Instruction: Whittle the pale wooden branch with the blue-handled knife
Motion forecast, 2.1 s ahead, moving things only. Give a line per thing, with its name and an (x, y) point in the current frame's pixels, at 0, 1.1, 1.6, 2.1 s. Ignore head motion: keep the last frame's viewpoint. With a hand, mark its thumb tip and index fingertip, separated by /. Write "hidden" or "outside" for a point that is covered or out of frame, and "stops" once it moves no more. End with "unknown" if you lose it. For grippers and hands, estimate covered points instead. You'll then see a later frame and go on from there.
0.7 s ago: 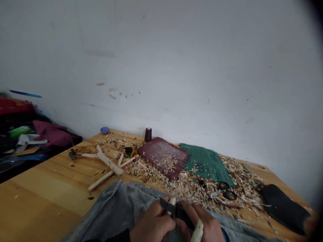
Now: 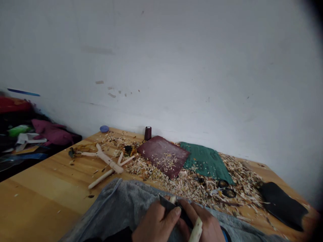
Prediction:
pale forked wooden branch: (196, 231) (187, 237) (175, 230) outside
blue-handled knife: (180, 212) (189, 201) (193, 197) (191, 198)
left hand: (177, 207)/(173, 203) (172, 205)/(170, 212) (164, 188)/(164, 194) (153, 183)/(156, 180)
right hand: (178, 217)/(177, 202) (190, 209)/(190, 194) (193, 205)/(193, 193) (192, 203)/(191, 193)

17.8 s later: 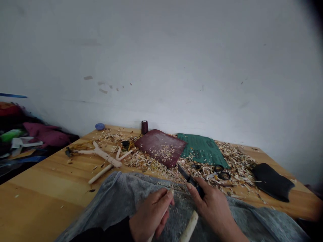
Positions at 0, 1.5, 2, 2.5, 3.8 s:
pale forked wooden branch: hidden hidden (177, 222) (183, 218) (169, 188)
blue-handled knife: (191, 180) (215, 190) (222, 185) (210, 186) (178, 199)
right hand: (189, 184)/(191, 182) (208, 187)/(204, 178) (212, 180)/(207, 171) (201, 187)/(198, 171) (177, 210)/(177, 188)

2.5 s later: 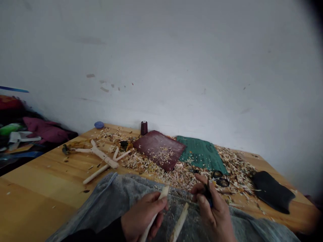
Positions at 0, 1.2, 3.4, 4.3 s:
pale forked wooden branch: (178, 226) (166, 193) (166, 193) (176, 224)
blue-handled knife: (208, 194) (174, 205) (174, 203) (211, 192)
left hand: (170, 195)/(167, 209) (167, 209)/(168, 197) (168, 205)/(169, 204) (161, 188)/(165, 196)
right hand: (199, 194)/(197, 177) (173, 217)/(174, 193) (173, 216)/(174, 195) (218, 190)/(203, 179)

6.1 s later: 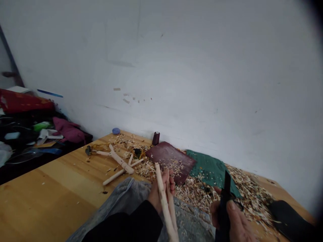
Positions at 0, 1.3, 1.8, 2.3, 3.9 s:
pale forked wooden branch: (169, 218) (164, 228) outside hidden (193, 185)
blue-handled knife: (225, 203) (196, 204) (202, 201) (202, 200) (249, 198)
left hand: (170, 169)/(172, 173) (176, 178)/(177, 190) (168, 177)/(176, 183) unknown
right hand: (227, 201)/(216, 195) (199, 212)/(195, 201) (202, 208)/(201, 198) (203, 208)/(202, 199) (231, 197)/(233, 202)

